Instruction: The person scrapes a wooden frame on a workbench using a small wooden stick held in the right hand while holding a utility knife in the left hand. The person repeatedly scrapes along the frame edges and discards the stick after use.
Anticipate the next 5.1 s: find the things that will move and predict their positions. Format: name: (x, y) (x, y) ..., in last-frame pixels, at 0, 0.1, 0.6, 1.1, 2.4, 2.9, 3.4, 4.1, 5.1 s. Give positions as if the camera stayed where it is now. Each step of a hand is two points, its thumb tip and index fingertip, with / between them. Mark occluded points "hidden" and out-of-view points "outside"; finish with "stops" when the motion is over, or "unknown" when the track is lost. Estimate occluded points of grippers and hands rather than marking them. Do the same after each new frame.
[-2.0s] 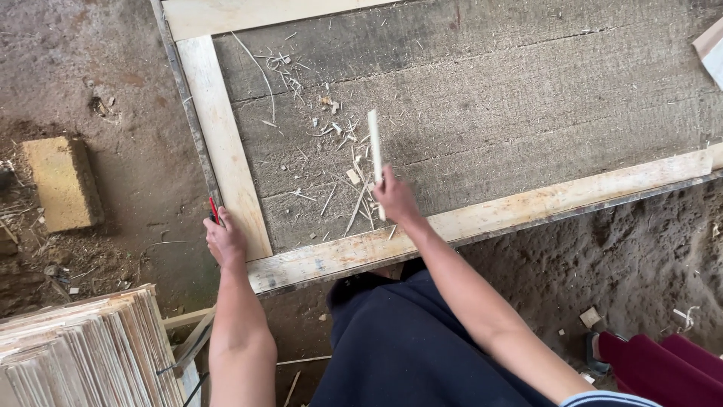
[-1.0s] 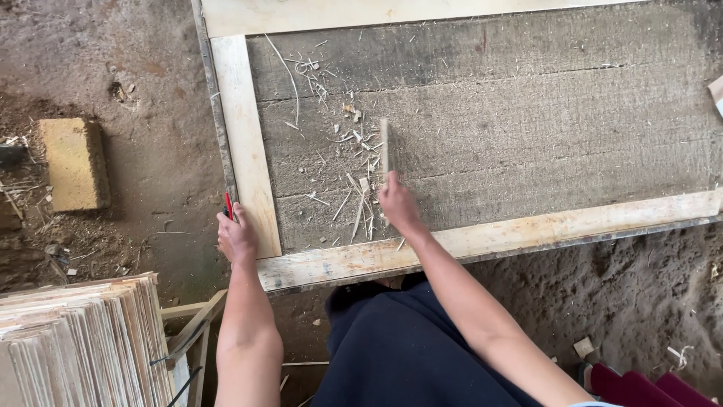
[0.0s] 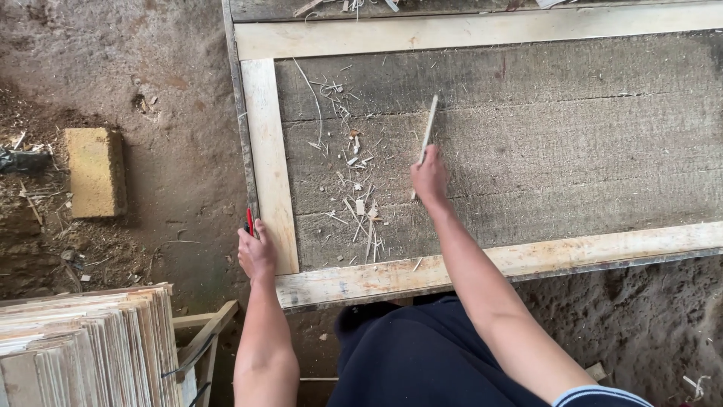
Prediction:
flat pale wooden stick: (425, 147) (403, 150) (397, 143) (363, 131) (402, 114) (400, 140) (486, 143) (368, 179) (426, 208)
right hand: (418, 165)/(422, 155) (398, 170)/(399, 156) (397, 163)/(396, 149) (367, 153)/(363, 139) (404, 138)/(400, 113) (403, 158)/(397, 142) (480, 160)/(488, 142) (366, 200)/(369, 181) (421, 229)/(427, 209)

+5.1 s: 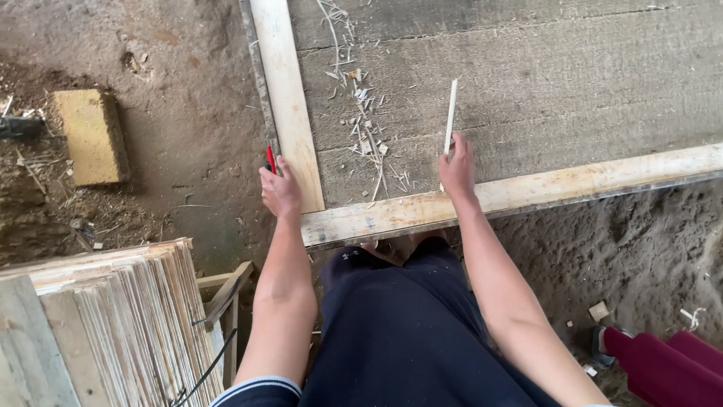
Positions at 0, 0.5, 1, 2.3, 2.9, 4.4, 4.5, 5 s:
flat pale wooden stick: (448, 135) (407, 132) (426, 122) (432, 112) (403, 18) (362, 11) (360, 27) (344, 44)
right hand: (443, 158)/(450, 136) (403, 154)/(408, 132) (403, 86)/(406, 76) (424, 96)/(432, 89) (380, 8)/(372, 9) (336, 6)/(330, 10) (340, 30)/(332, 35) (338, 68)/(331, 76)

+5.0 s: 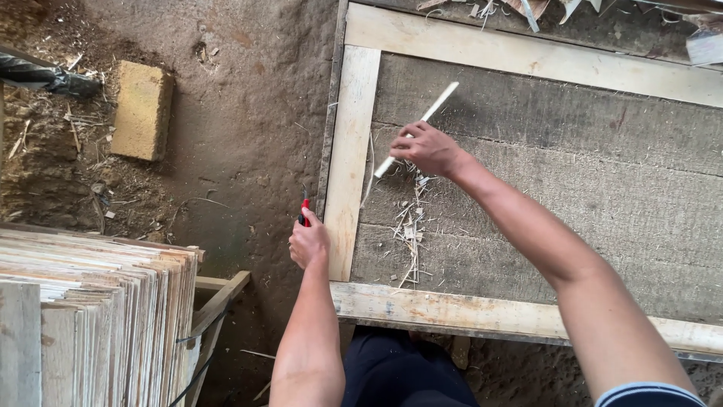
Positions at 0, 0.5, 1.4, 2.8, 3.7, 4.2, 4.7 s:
flat pale wooden stick: (416, 129) (414, 146) (463, 142) (445, 170) (448, 191) (433, 195) (418, 178)
right hand: (402, 149)/(393, 154) (392, 175)/(379, 163) (422, 139)/(424, 130) (415, 174)/(403, 172) (424, 189)/(409, 188) (407, 198)/(398, 201) (390, 194)/(387, 199)

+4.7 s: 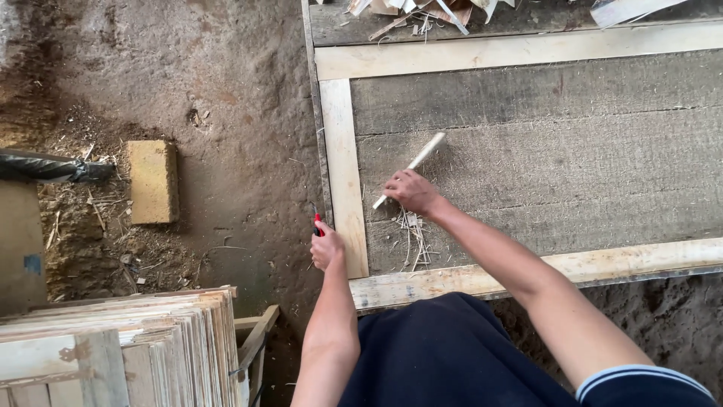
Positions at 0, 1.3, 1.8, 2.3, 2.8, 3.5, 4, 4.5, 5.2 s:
flat pale wooden stick: (408, 171) (421, 159) (425, 161) (427, 163) (450, 139) (459, 162) (461, 172) (455, 179) (433, 157)
right hand: (388, 189)/(387, 195) (360, 187)/(364, 183) (407, 169)/(397, 165) (427, 173)/(418, 161) (450, 144)/(439, 138) (458, 168)/(450, 159) (458, 177)/(454, 167) (452, 183)/(445, 174) (436, 161)/(420, 156)

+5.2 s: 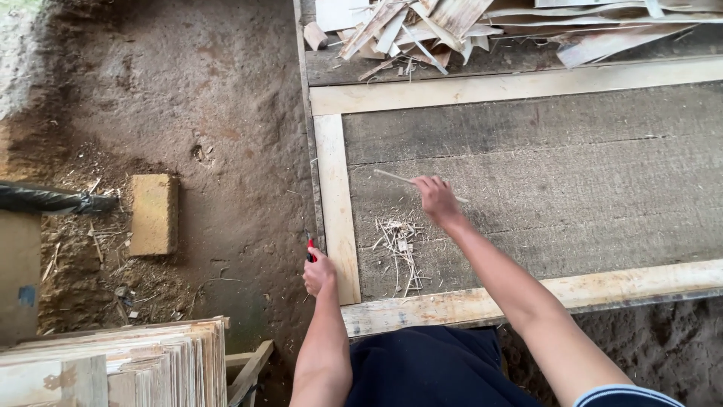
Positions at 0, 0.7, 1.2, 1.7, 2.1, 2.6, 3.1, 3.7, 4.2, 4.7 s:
flat pale wooden stick: (421, 185) (400, 169) (398, 164) (407, 203) (405, 199) (419, 213) (430, 228) (457, 210) stops
right hand: (425, 190)/(410, 185) (395, 165)/(392, 164) (394, 165)/(390, 160) (406, 205)/(396, 205) (403, 201)/(394, 202) (416, 211)/(404, 216) (431, 228)/(418, 231) (410, 245)/(410, 217) (394, 254)/(398, 243) (405, 243)/(412, 238)

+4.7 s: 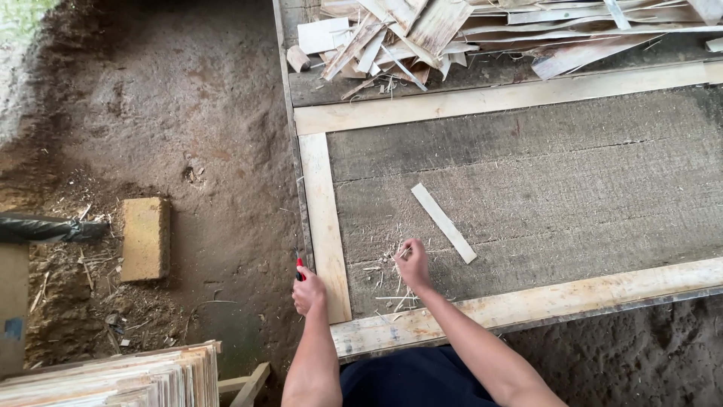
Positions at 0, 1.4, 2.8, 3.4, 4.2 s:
flat pale wooden stick: (444, 223) (444, 223) (449, 231) (415, 244) (405, 270)
right hand: (395, 257)/(401, 251) (445, 100)/(443, 99) (447, 240)/(449, 230) (414, 252)/(413, 243) (413, 275)/(408, 274)

